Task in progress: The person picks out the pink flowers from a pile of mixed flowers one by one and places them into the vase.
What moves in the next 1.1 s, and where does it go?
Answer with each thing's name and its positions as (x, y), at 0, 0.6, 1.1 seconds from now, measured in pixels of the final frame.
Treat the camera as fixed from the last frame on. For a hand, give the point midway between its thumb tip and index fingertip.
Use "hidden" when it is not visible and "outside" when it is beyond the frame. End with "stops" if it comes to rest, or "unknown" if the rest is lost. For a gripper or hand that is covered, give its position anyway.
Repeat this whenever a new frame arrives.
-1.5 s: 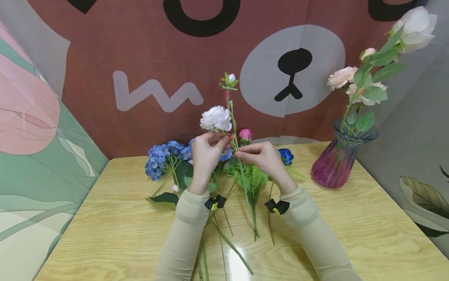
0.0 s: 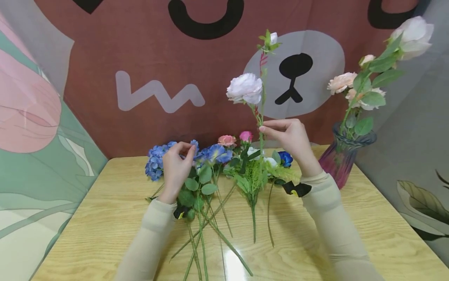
pale pink peony stem with bud: (248, 93) (282, 69) (313, 44)
left hand: (197, 147) (184, 153) (174, 158)
right hand: (263, 126) (290, 109) (314, 92)

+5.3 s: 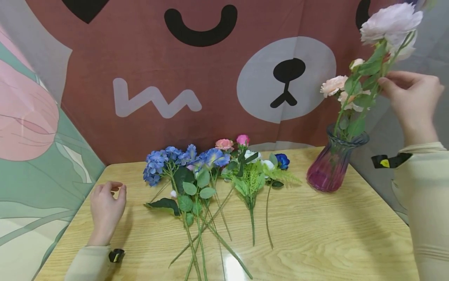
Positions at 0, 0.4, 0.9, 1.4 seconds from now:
pale pink peony stem with bud: (391, 30) (386, 40) (379, 49) (373, 58)
right hand: (388, 72) (383, 80) (380, 87) (377, 94)

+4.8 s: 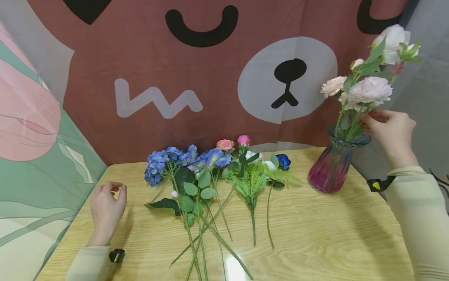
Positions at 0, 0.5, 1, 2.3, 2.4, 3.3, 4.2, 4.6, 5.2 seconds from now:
left hand: (123, 187) (124, 186) (131, 181) (177, 156) (182, 155) (217, 142) (238, 153) (239, 159) (241, 161)
right hand: (368, 114) (371, 114) (382, 113) (325, 126) (321, 128) (299, 135) (297, 137) (299, 136) (302, 135)

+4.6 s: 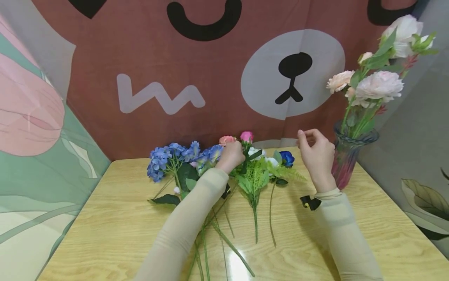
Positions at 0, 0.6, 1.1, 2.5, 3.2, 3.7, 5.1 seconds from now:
bright pink rose: (246, 153) (245, 154) (244, 154) (242, 132) (240, 121) (237, 119) (248, 126)
left hand: (242, 156) (244, 158) (243, 159) (240, 124) (238, 107) (232, 106) (238, 108)

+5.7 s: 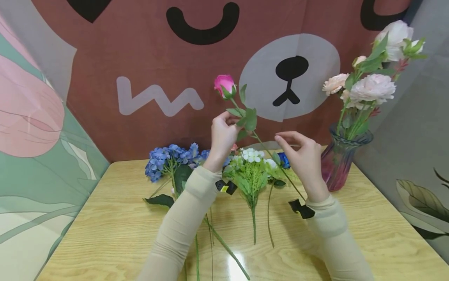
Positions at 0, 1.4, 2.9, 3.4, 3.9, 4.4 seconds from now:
bright pink rose: (253, 133) (258, 140) (280, 129) (296, 112) (311, 97) (324, 82)
left hand: (247, 118) (254, 125) (227, 132) (201, 135) (187, 139) (177, 150)
right hand: (279, 135) (265, 144) (283, 129) (300, 117) (314, 103) (326, 87)

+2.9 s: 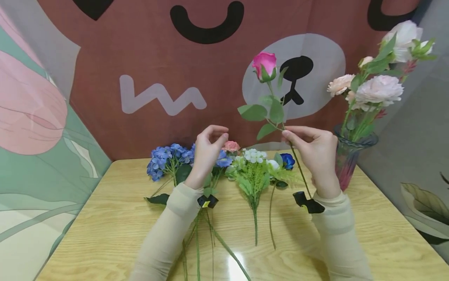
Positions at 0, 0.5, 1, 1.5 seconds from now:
bright pink rose: (283, 130) (300, 113) (316, 98) (330, 83)
left hand: (229, 132) (203, 135) (190, 139) (179, 150)
right hand: (287, 130) (304, 118) (319, 104) (332, 88)

